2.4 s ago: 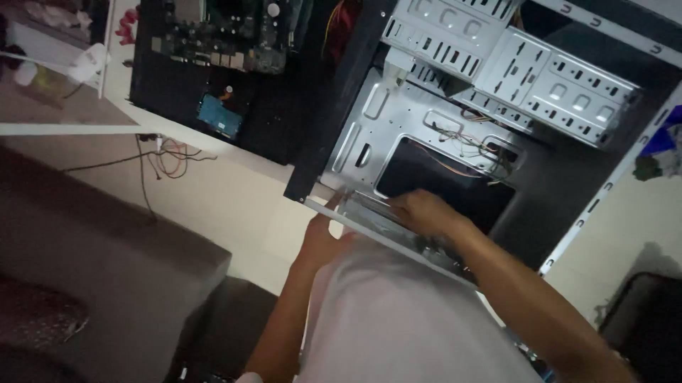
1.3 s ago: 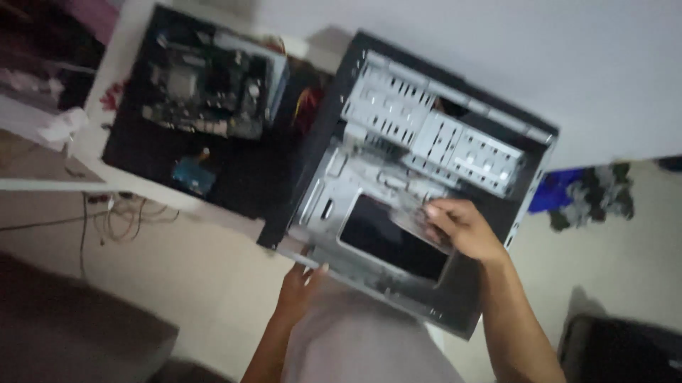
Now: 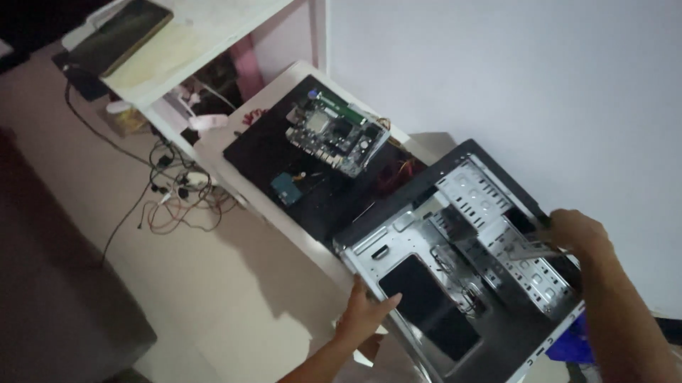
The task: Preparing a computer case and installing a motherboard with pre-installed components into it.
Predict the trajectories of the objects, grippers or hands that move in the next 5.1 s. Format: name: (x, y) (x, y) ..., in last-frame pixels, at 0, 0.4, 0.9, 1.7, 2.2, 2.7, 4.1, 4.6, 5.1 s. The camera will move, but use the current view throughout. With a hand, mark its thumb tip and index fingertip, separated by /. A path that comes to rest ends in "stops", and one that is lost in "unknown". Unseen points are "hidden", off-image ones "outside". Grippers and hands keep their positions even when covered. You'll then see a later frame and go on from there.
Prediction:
open black computer case: (469, 271) (491, 296) (523, 338) (502, 310) (498, 305) (499, 305) (516, 301) (515, 303) (510, 305)
silver metal I/O shield plate: (533, 250) (573, 309) outside outside (554, 376) (488, 271) (462, 239) (455, 235) (424, 241)
left hand: (398, 295)/(367, 270) (404, 302)/(379, 274) (424, 304)/(411, 275) (428, 224)/(424, 209) (439, 206)/(429, 194) (422, 244)/(408, 223) (406, 278)/(399, 255) (408, 266)/(396, 243) (429, 241)/(422, 239)
right hand: (537, 236)/(550, 238) (573, 278)/(600, 296) (605, 360)/(639, 368) outside (587, 372)/outside (500, 283)/(491, 286) (468, 244)/(461, 245) (461, 239)/(456, 238) (430, 244)/(426, 243)

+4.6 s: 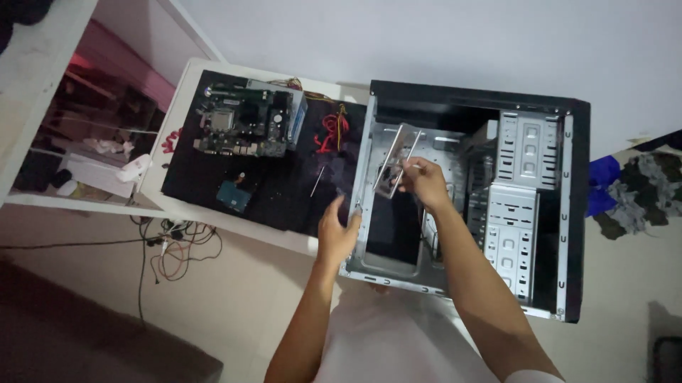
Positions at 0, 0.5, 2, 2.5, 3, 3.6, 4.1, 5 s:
silver metal I/O shield plate: (397, 161) (378, 178) (376, 177) (374, 176) (373, 178) (370, 180) (369, 179) hidden
left hand: (358, 213)/(343, 197) (373, 180)/(370, 180) stops
right hand: (404, 162)/(400, 163) (385, 178)/(381, 179) (385, 175)/(383, 172) (382, 176)/(378, 175) (379, 175)/(376, 174) (372, 178)/(371, 178) (370, 178)/(369, 179) (375, 194)/(368, 186)

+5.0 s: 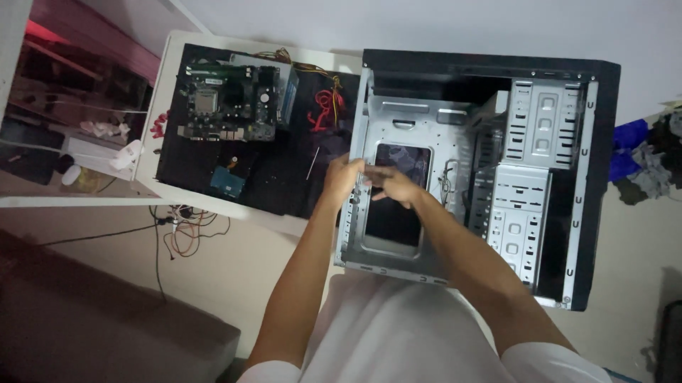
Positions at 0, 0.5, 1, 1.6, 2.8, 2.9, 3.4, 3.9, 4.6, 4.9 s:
left hand: (365, 166)/(366, 162) (363, 166)/(367, 166) (363, 165)/(364, 162) (365, 167)/(365, 160) (360, 134)/(360, 147) (357, 137)/(358, 147) (364, 135)/(354, 140) stops
right hand: (371, 177)/(364, 168) (365, 189)/(363, 170) (375, 202)/(363, 177) (360, 204)/(356, 187) (367, 188)/(369, 163) (368, 188)/(372, 160) (375, 184)/(372, 159) (370, 183)/(370, 155) (371, 167)/(378, 138) (370, 170)/(377, 132)

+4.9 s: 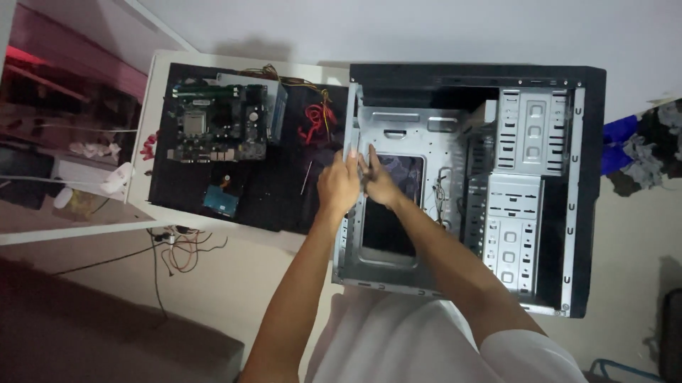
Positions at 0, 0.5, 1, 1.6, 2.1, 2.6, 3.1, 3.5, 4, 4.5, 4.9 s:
right hand: (364, 183)/(369, 144) (364, 174)/(378, 133) (370, 164)/(382, 130) (368, 166)/(374, 128) (363, 174)/(366, 127) (365, 165)/(359, 130) (362, 162)/(356, 133) (364, 157)/(361, 130) (364, 159)/(356, 138) (371, 177)/(363, 153) (355, 221)/(352, 206)

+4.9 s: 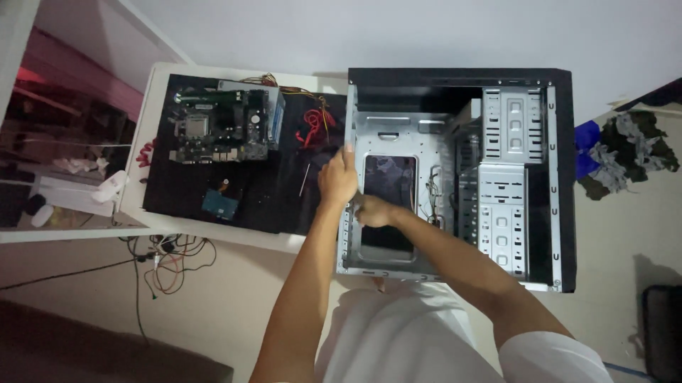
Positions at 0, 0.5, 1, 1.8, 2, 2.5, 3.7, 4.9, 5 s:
left hand: (349, 147)/(349, 148) (348, 147)/(347, 149) (350, 147)/(350, 147) (356, 159)/(358, 170) stops
right hand: (354, 218)/(350, 205) (355, 210)/(351, 212) (352, 208)/(346, 211) (362, 202)/(355, 164) (363, 207)/(354, 168) (362, 188)/(353, 155) (364, 165)/(361, 130) (358, 194)/(355, 175) (356, 196)/(351, 166)

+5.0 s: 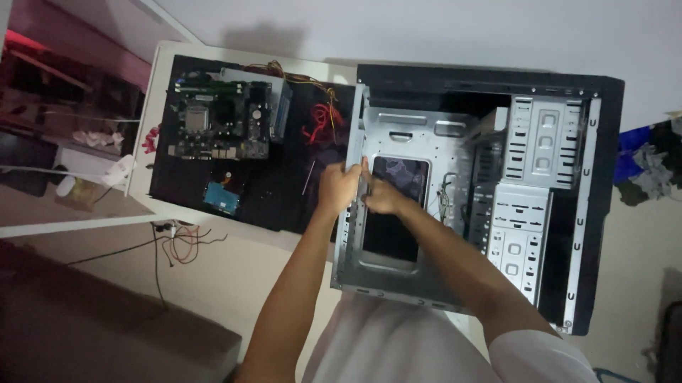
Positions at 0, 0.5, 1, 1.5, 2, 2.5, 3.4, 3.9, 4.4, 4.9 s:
open black computer case: (475, 195) (474, 194) (472, 192) (471, 192) (471, 193) (468, 214) (470, 214) (469, 207) (474, 201) (474, 196)
left hand: (359, 166)/(358, 174) (356, 167)/(358, 175) (359, 166)/(359, 174) (360, 165)/(358, 169) (361, 166)/(359, 170) (356, 174)/(346, 182) (357, 186)/(345, 191) (358, 184)/(349, 191) (359, 179)/(349, 182) (356, 173)/(347, 179)
right hand: (359, 200)/(357, 167) (356, 215)/(352, 189) (357, 237)/(353, 197) (357, 229)/(353, 195) (354, 220)/(355, 224) (372, 200)/(375, 193) (369, 203)/(362, 197) (367, 203)/(361, 195) (359, 205)/(348, 187) (360, 200)/(364, 202)

